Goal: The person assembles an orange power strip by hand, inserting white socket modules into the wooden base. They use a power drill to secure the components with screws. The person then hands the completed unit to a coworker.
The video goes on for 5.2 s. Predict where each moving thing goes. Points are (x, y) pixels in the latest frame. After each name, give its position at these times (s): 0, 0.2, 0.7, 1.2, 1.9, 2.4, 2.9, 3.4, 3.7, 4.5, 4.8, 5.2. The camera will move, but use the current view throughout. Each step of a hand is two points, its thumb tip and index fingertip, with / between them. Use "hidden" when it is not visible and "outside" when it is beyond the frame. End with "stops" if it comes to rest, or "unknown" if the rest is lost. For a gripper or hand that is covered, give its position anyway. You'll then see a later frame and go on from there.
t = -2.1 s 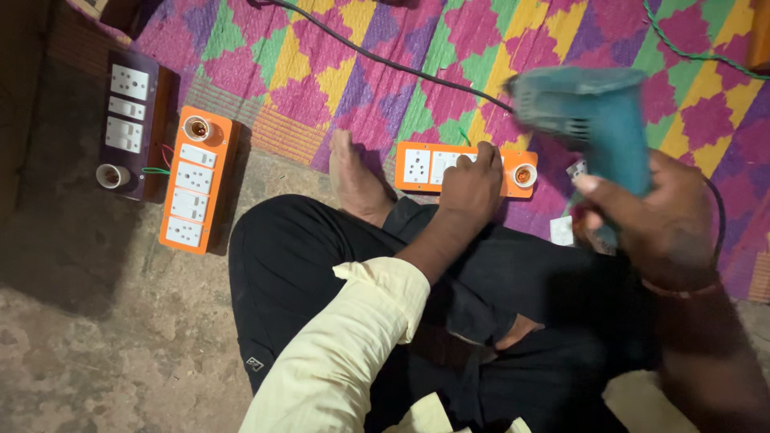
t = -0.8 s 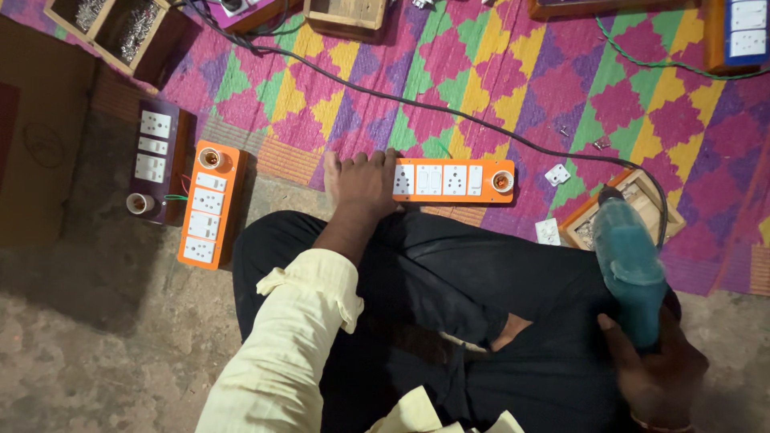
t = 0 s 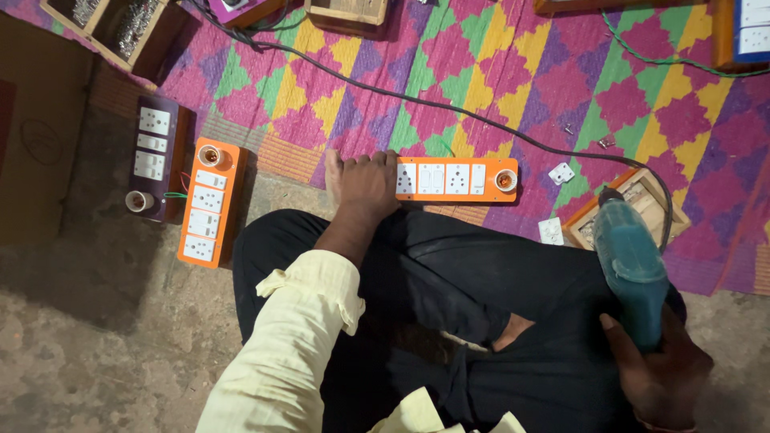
teal power drill: (630, 262) (630, 260) (626, 258) (623, 259) (575, 265) (534, 256) (516, 248) (509, 243) (514, 248) (695, 255) outside (769, 237)
orange power strip with white sockets: (449, 179) (450, 179) (457, 175) (456, 174) (455, 176) (460, 174) (461, 171) (463, 172) (461, 169) (459, 170) (466, 161) (501, 134)
left hand: (393, 192)/(389, 156) (396, 190)/(388, 156) (396, 201)/(389, 161) (400, 203)/(389, 159) (398, 198)/(391, 158) (397, 199)/(389, 154) (398, 196)/(390, 156) (394, 197)/(389, 152) (393, 190)/(390, 147) (396, 199)/(389, 154) (403, 198)/(390, 153) (433, 167)/(419, 127)
right hand: (607, 319)/(639, 300) (607, 319)/(642, 303) (607, 314)/(640, 293) (605, 314)/(639, 290) (575, 323)/(604, 283) (552, 316)/(562, 263) (522, 306)/(543, 250) (517, 305)/(526, 245) (521, 314)/(527, 254) (670, 319)/(709, 293) (745, 293)/outside (739, 254)/outside

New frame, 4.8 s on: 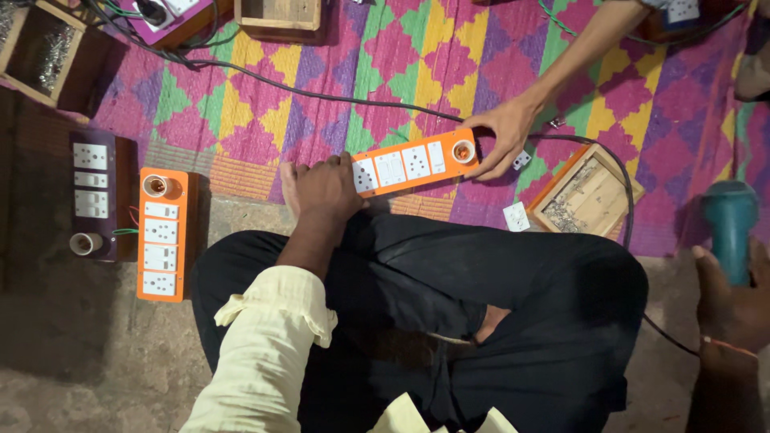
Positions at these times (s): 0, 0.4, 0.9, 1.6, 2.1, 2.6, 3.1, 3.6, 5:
teal power drill: (730, 220) (710, 197) (676, 192) (676, 196) (675, 194) (675, 195) (668, 202) stops
orange power strip with white sockets: (409, 165) (455, 127) (552, 40) outside outside stops
left hand: (363, 205)/(343, 160) (389, 170)/(368, 131) (435, 105)/(423, 57) (496, 75)/(487, 8) (525, 92)/outside (425, 327)/(418, 274) (418, 359)/(417, 312) (417, 377)/(415, 334) (398, 288)/(378, 251)
right hand: (696, 255)/(731, 253) (687, 218)/(732, 204) (648, 208)/(706, 191) (644, 209)/(707, 190) (644, 213)/(710, 193) (661, 233)/(734, 214) (504, 339)/(523, 298) (500, 381)/(512, 343) (410, 344)/(420, 311)

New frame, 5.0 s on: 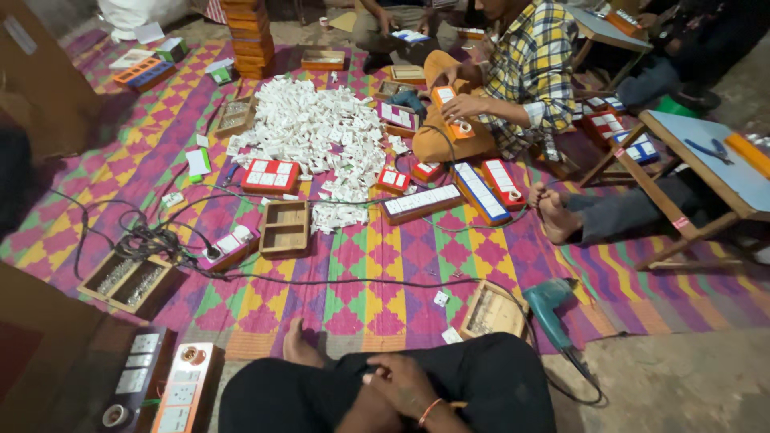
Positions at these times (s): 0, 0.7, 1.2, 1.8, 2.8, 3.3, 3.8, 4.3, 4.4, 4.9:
left hand: (351, 326)/(338, 308) (296, 301)/(304, 299) (297, 297)/(303, 298) (292, 299)/(301, 298) (290, 301)/(297, 300) (290, 300)/(298, 299) (292, 298)/(299, 297) (293, 296)/(300, 294) (294, 296)/(302, 294) (287, 299)/(296, 300)
right hand: (368, 379)/(372, 360) (372, 352)/(374, 345) stops

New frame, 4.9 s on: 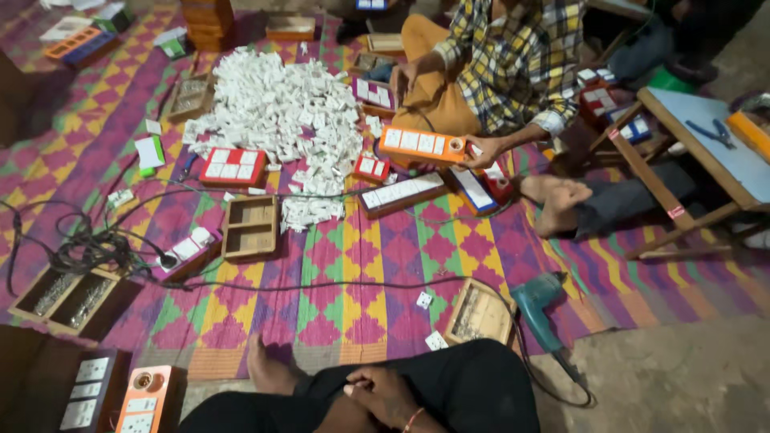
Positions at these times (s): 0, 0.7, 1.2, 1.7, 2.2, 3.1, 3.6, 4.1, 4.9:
orange power strip with white sockets: (423, 146) (423, 146) (390, 253) (365, 270) (331, 309) (324, 305) stops
left hand: (242, 331)/(254, 328) (379, 387)/(366, 382) (375, 288)/(367, 248) (346, 314)/(345, 282) (333, 350)/(320, 307) (306, 350)/(295, 315) (304, 340)/(294, 313) (302, 340)/(294, 317) (303, 352)/(295, 313)
right hand: (340, 390)/(344, 375) (406, 349)/(407, 334) (412, 323)/(411, 313) (412, 318)/(415, 310) (388, 342)/(377, 297) (377, 335)/(375, 295) stops

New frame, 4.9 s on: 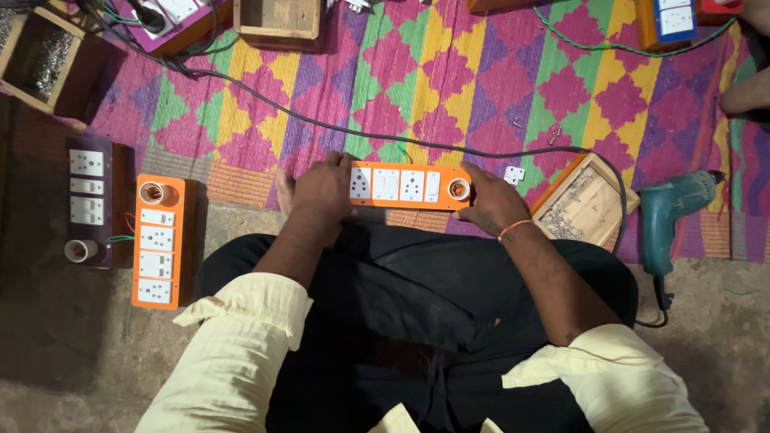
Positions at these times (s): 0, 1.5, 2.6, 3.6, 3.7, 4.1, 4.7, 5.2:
right hand: (456, 218)/(465, 160) (566, 222)/(569, 203) (579, 194)/(578, 189) (453, 167)/(452, 163) stops

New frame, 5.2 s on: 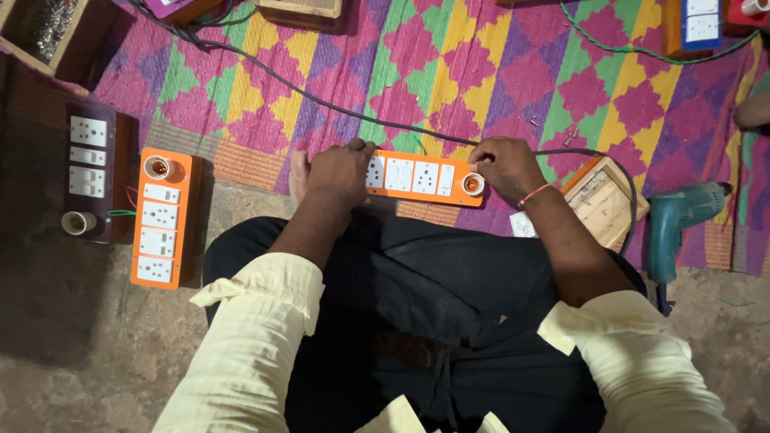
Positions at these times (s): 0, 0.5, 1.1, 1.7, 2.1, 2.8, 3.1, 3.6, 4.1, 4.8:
left hand: (363, 196)/(369, 147) (357, 195)/(367, 153) (357, 184)/(366, 151) (357, 182)/(365, 151) (358, 184)/(366, 151) (356, 191)/(364, 154) (357, 192)/(366, 151) (359, 180)/(371, 146) (366, 197)/(372, 144) (364, 196)/(371, 145)
right hand: (471, 164)/(469, 156) (472, 165)/(468, 157) (465, 164)/(465, 156) (460, 168)/(464, 157) (460, 167)/(464, 158) (457, 162)/(459, 161) (461, 161)/(463, 161) (557, 152)/(558, 150) (569, 226)/(573, 214) (584, 225)/(586, 225)

